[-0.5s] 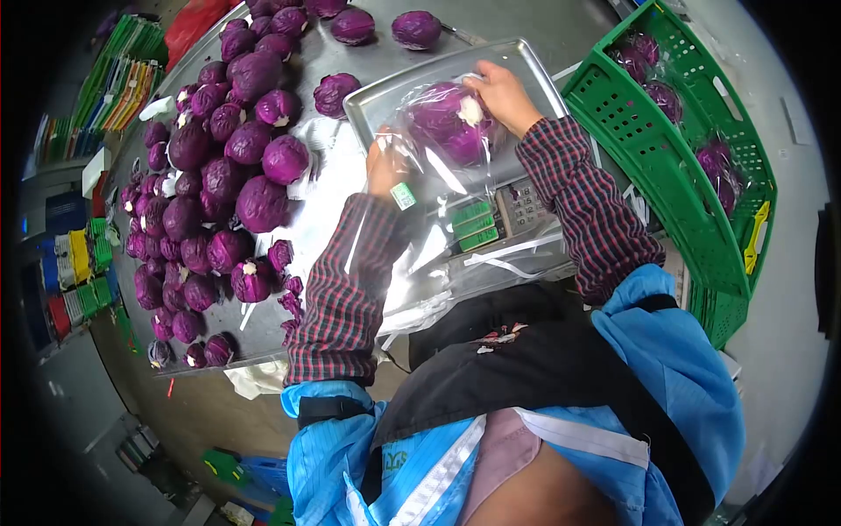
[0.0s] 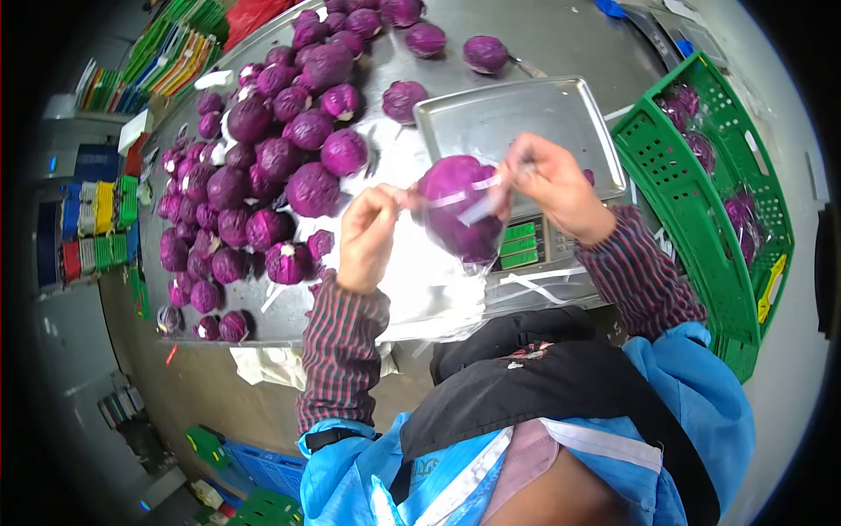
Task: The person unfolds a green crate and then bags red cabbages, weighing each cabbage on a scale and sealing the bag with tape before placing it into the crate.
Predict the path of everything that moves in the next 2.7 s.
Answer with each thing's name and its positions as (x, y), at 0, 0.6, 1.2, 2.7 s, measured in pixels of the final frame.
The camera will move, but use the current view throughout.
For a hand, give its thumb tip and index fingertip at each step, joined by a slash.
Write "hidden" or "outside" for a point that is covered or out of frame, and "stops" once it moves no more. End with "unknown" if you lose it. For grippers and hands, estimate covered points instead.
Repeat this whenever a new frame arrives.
red cabbage in clear plastic bag: (461, 206) (359, 300) (346, 338) (369, 288)
left hand: (393, 208)/(393, 217) (336, 312)/(332, 297) (378, 361)/(370, 360) (379, 305)/(361, 304)
right hand: (512, 169)/(509, 169) (441, 323)/(433, 316) (359, 364)/(363, 347) (372, 246)/(371, 249)

